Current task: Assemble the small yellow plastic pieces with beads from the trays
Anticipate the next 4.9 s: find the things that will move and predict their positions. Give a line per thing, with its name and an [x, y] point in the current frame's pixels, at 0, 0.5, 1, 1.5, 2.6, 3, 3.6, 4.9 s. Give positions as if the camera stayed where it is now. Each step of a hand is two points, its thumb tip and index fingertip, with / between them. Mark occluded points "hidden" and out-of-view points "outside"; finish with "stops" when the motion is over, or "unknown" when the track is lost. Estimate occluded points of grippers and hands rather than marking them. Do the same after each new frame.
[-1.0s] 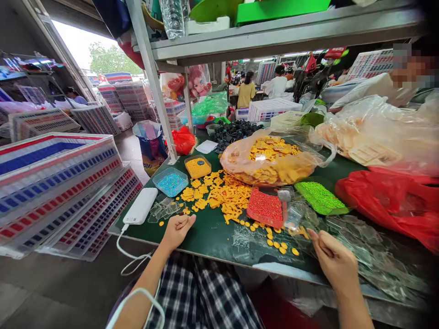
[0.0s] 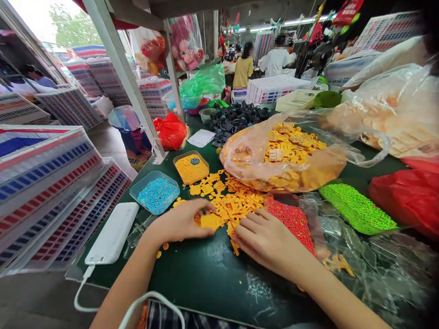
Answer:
yellow plastic toy base with ring: [211, 221] [217, 227] [223, 233] stops
left hand: [211, 227]/[214, 212] [223, 222]/[226, 211] [226, 222]/[224, 218] [217, 215]/[214, 215] [153, 173]/[157, 173] [148, 197]/[156, 196] [158, 204]/[163, 203] [233, 225]/[230, 226]
right hand: [234, 235]/[241, 242] [228, 247]/[231, 246] [240, 224]/[236, 222] [227, 246]/[224, 241] [225, 249]/[219, 237] [225, 250]/[219, 238] [228, 246]/[221, 239] [230, 236]/[235, 225]

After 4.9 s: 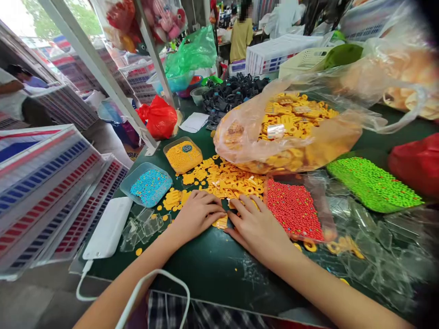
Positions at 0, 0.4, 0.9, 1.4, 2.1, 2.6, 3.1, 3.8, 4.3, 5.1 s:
left hand: [226, 215]/[225, 214] [223, 215]/[228, 213] [220, 211]/[225, 211] [166, 156]/[166, 159] [164, 176]/[160, 179] [222, 218]/[222, 220] [213, 216]/[210, 207] [201, 226]/[202, 212] [190, 188]/[189, 187] [197, 163]/[193, 163]

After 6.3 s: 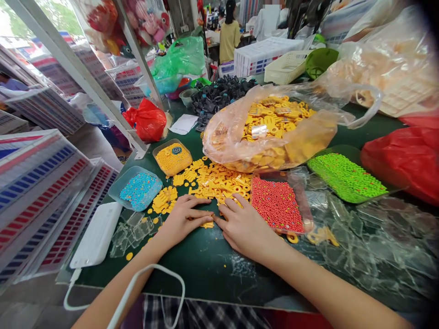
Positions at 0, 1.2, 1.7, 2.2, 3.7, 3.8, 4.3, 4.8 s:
left hand: [210, 218]/[215, 216] [212, 218]/[218, 216] [213, 216]/[218, 216] [167, 154]/[166, 161] [209, 219]/[215, 217] [207, 222]/[214, 219] [202, 214]/[209, 212] [209, 220]/[208, 221]
right hand: [218, 225]/[217, 219] [219, 226]/[217, 219] [220, 226]/[218, 219] [211, 233]/[212, 232] [279, 196]/[276, 197] [281, 209]/[279, 206] [277, 212]/[279, 217] [272, 211]/[277, 218]

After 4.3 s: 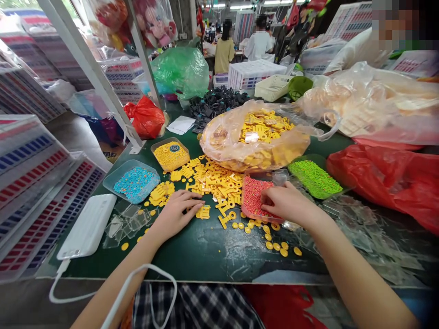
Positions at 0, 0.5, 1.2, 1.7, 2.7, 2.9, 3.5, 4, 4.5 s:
left hand: [201, 205]/[207, 204] [207, 211]/[205, 212] [202, 209]/[200, 211] stops
right hand: [264, 205]/[266, 209] [261, 204]/[264, 211] [218, 214]/[221, 218] [201, 216]/[204, 217] [214, 204]/[209, 198] [253, 197]/[256, 198] [208, 217]/[209, 216] [202, 219]/[201, 219] [248, 202]/[249, 195]

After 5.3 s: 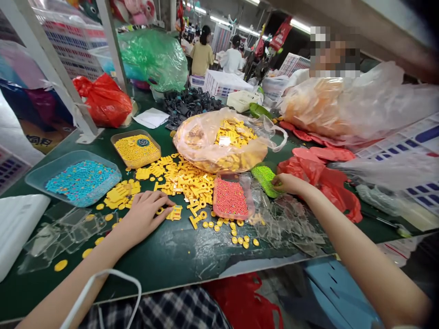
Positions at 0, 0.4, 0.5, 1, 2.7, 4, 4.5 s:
left hand: [173, 209]/[172, 208] [171, 209]/[172, 209] [171, 209]/[171, 210] [172, 210]/[172, 211] [174, 209]/[173, 209] [176, 224]/[178, 201] [174, 226]/[175, 208]
right hand: [274, 188]/[272, 188] [276, 178]/[277, 181] [271, 178]/[272, 179] [171, 222]/[173, 221] [275, 172]/[276, 171] [176, 209]/[181, 213] [179, 225]/[178, 206]

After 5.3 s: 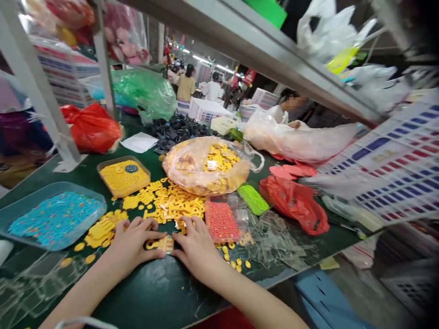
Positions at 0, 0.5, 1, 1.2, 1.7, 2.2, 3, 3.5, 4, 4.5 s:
yellow plastic toy base with ring: [161, 244] [172, 251] hidden hidden hidden hidden hidden hidden hidden hidden
yellow plastic toy base with ring: hidden hidden hidden hidden [147, 229] [67, 212] [167, 253] [167, 251] [162, 249] [162, 249]
small clear plastic cover: [167, 244] [178, 250] hidden hidden hidden hidden hidden hidden hidden hidden
left hand: [163, 251]/[165, 237] [173, 265]/[176, 238] [149, 228]/[155, 226] [150, 227]/[156, 223] [154, 230]/[156, 216] [78, 212]/[81, 204] [157, 252]/[159, 252] [163, 251]/[164, 250] [87, 199]/[88, 201] [60, 236]/[64, 225]
right hand: [170, 254]/[172, 241] [176, 257]/[179, 248] [199, 180]/[198, 173] [183, 219]/[182, 215] [156, 224]/[154, 224] [132, 216]/[128, 209] [165, 265]/[170, 254] [168, 257]/[172, 251] [167, 253]/[163, 249] [166, 252]/[162, 247]

